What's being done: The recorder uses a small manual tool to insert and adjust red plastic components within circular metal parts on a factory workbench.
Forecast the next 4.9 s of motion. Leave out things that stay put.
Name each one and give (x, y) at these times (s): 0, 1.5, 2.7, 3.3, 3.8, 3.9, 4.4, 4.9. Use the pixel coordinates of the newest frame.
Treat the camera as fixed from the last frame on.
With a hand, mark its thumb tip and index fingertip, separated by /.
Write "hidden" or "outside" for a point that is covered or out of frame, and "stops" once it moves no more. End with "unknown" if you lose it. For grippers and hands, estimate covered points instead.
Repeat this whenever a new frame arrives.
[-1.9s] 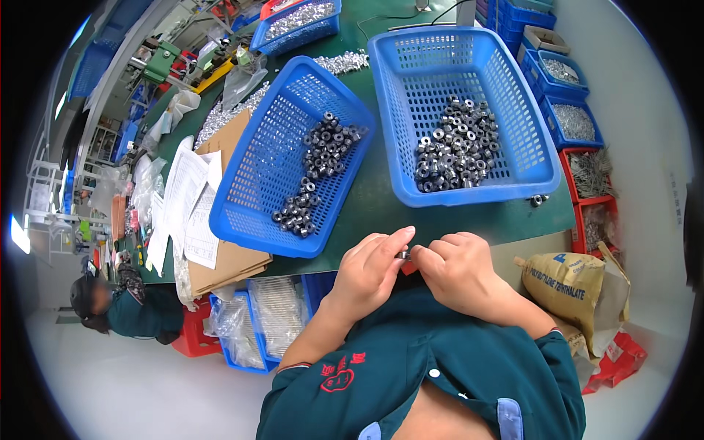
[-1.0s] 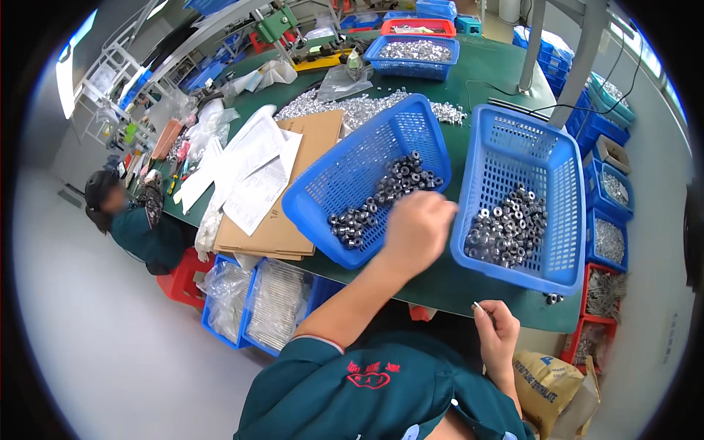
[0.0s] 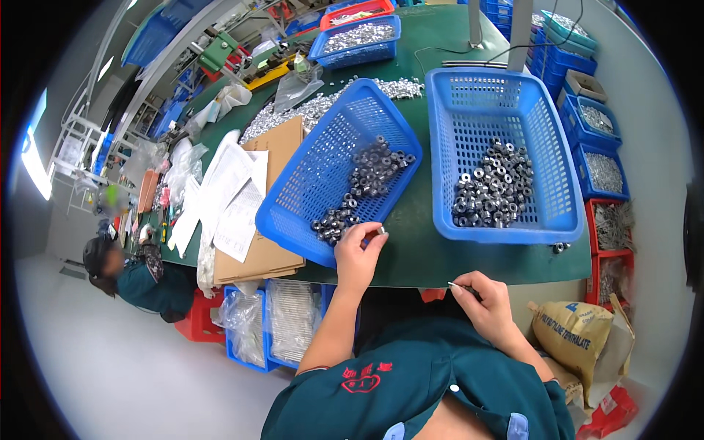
small thin metal hand tool: (464, 288) (428, 283) (468, 287) (461, 284) (462, 288) (459, 286) (443, 284) (440, 286)
round metal ring part: (382, 230) (418, 276) hidden hidden hidden hidden hidden hidden
round metal ring part: hidden hidden hidden hidden (382, 204) (390, 222) (415, 274) (422, 281)
left hand: (383, 237)/(377, 228) (414, 282)/(415, 269) (472, 206)/(472, 205) (374, 197)/(371, 188) (382, 211)/(379, 201) (386, 226)/(384, 215) (410, 281)/(414, 262) (420, 287)/(420, 261)
right hand: (455, 287)/(458, 287) (430, 285)/(432, 289) (463, 288)/(465, 285) (458, 286)/(462, 282) (454, 288)/(460, 284) (451, 287)/(455, 284) (435, 288)/(439, 283) (432, 287)/(437, 288)

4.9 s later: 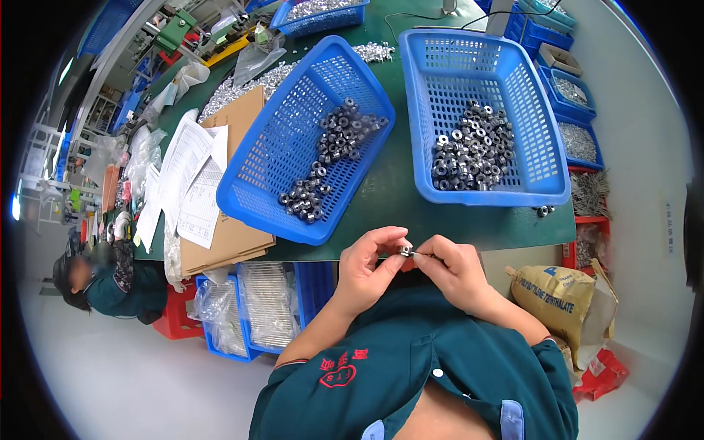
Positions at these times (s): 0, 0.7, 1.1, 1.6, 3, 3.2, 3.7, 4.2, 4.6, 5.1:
small thin metal hand tool: (426, 256) (432, 253) (438, 244) (467, 252) (444, 258) (442, 258) (434, 250) (429, 254) (431, 251) (437, 249)
round metal ring part: (406, 252) (412, 250) (433, 243) hidden hidden hidden hidden hidden hidden hidden
round metal ring part: hidden hidden hidden hidden (346, 196) (347, 193) (390, 241) (405, 251) (409, 251) (411, 247)
left hand: (404, 258)/(403, 230) (404, 251)/(423, 221) (419, 247)/(448, 219) (463, 172)/(466, 174) (349, 202)/(341, 193) (349, 198)/(342, 191) (392, 250)/(389, 233) (403, 257)/(401, 245) (407, 256)/(408, 246) (405, 248)/(409, 240)
right hand: (417, 258)/(423, 258) (428, 256)/(434, 255) (449, 253)/(447, 247) (458, 254)/(461, 253) (435, 259)/(440, 257) (433, 261)/(439, 257) (423, 254)/(432, 244) (419, 255)/(427, 252) (422, 253)/(427, 255) (428, 250)/(432, 253)

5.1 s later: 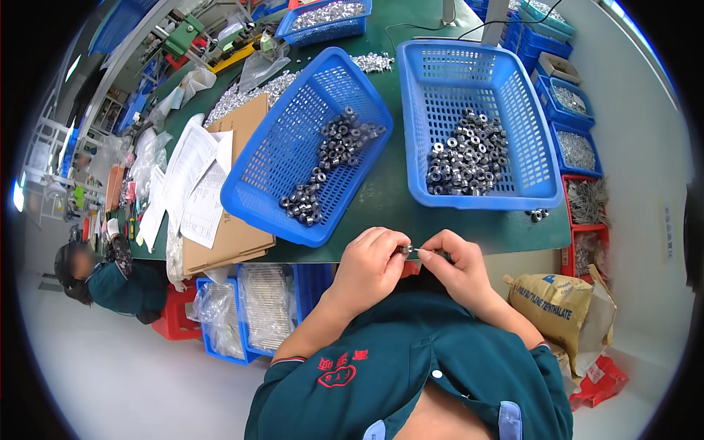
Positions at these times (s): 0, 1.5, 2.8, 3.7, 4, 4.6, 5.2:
small thin metal hand tool: (431, 252) (455, 253) (420, 251) (414, 261) (409, 258) (418, 250) (460, 226)
round metal ring part: hidden hidden (385, 246) (394, 267) (397, 260) (398, 239) (454, 220)
left hand: (401, 251)/(404, 243) (325, 179)/(317, 180) (374, 249)/(379, 236) (391, 272)/(389, 260) (392, 262)/(389, 253) (388, 242)/(389, 231) (450, 225)/(450, 212)
right hand: (423, 253)/(427, 256) (450, 254)/(454, 251) (413, 255)/(419, 249) (405, 268)/(408, 263) (409, 261)/(408, 265) (416, 250)/(418, 249) (464, 229)/(457, 241)

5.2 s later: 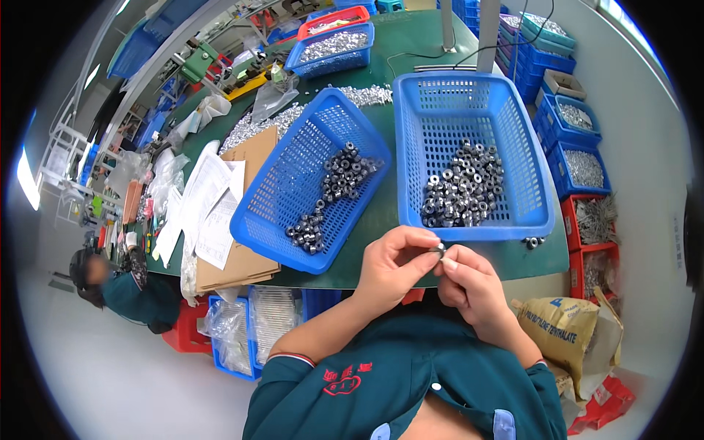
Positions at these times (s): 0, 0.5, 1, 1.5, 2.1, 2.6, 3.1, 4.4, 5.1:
small thin metal hand tool: (444, 256) (460, 268) (441, 275) (435, 279) (412, 283) (416, 287) (407, 282) (445, 275) (432, 281)
round metal ring part: hidden hidden hidden (354, 212) (393, 281) (396, 285) (399, 282) hidden hidden
left hand: (433, 256)/(433, 243) (458, 208)/(465, 206) (360, 205)/(355, 190) (356, 214)/(350, 206) (390, 286)/(391, 273) (391, 290)/(397, 279) (391, 284)/(399, 274) (454, 210)/(460, 210) (334, 204)/(327, 201)
right hand: (448, 259)/(441, 271) (462, 268)/(458, 275) (442, 276)/(440, 282) (434, 280)/(432, 286) (402, 287)/(407, 285) (409, 289)/(412, 285) (410, 281)/(407, 291) (447, 278)/(447, 276) (430, 283)/(433, 280)

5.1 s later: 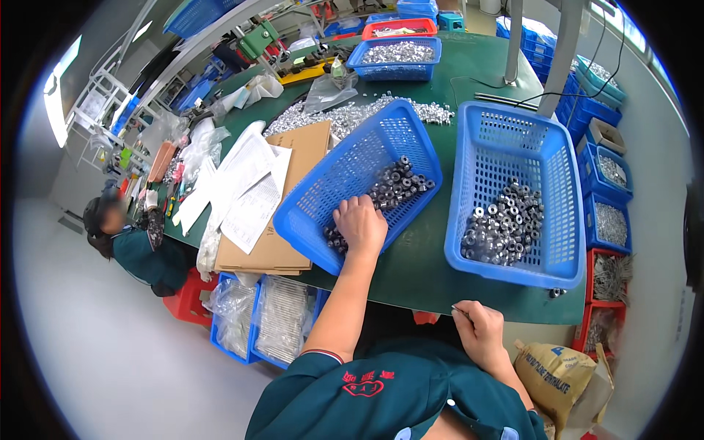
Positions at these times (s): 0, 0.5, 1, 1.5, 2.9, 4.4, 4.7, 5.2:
small thin metal hand tool: (459, 310) (458, 314) (449, 306) (438, 313) (444, 314) (464, 315) (464, 318) (450, 321)
round metal ring part: hidden (374, 207) (416, 281) (427, 307) (438, 311) hidden hidden hidden
round metal ring part: hidden hidden hidden hidden hidden (378, 207) (407, 251) (431, 315)
left hand: (375, 212)/(370, 207) (376, 212)/(372, 206) (413, 288)/(418, 276) (422, 314)/(432, 288) (429, 312)/(464, 287) (378, 211)/(378, 204) (403, 257)/(407, 243) (425, 321)/(438, 298)
right hand: (456, 312)/(460, 310) (453, 314)/(458, 312) (441, 307)/(447, 304) (439, 315)/(443, 315) (448, 318)/(452, 321) (460, 317)/(459, 318) (457, 322)/(460, 319) (439, 324)/(443, 321)

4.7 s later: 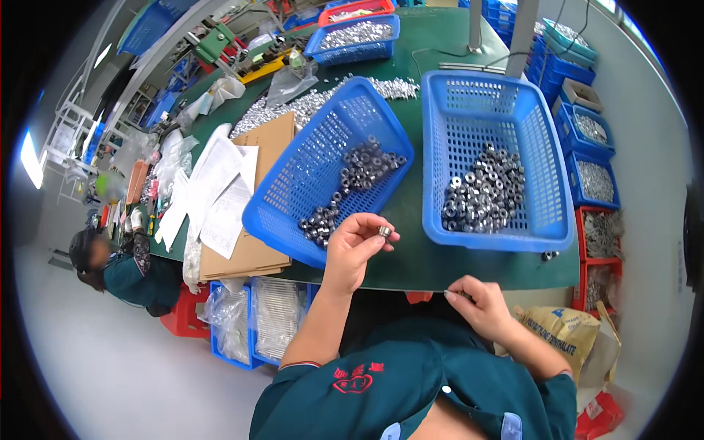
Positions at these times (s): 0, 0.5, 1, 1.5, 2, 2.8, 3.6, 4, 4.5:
small thin metal hand tool: (455, 293) (440, 298) (435, 295) (433, 291) (443, 293) (470, 277) (490, 285) (463, 285) (459, 291)
round metal ring part: (385, 231) (419, 294) (424, 292) (422, 285) (420, 284) hidden hidden hidden hidden
left hand: (383, 238)/(384, 223) (415, 301)/(424, 275) (416, 296)/(426, 270) (417, 289)/(422, 273) (414, 288)/(414, 258) (448, 279)/(472, 256) (489, 193)/(496, 192) (348, 193)/(339, 187) (353, 198)/(344, 192)
right hand: (449, 297)/(452, 294) (430, 302)/(434, 299) (430, 299)/(432, 302) (434, 294)/(433, 290) (439, 297)/(441, 295) (469, 282)/(471, 277) (494, 288)/(490, 292) (464, 289)/(462, 290) (458, 293)/(457, 294)

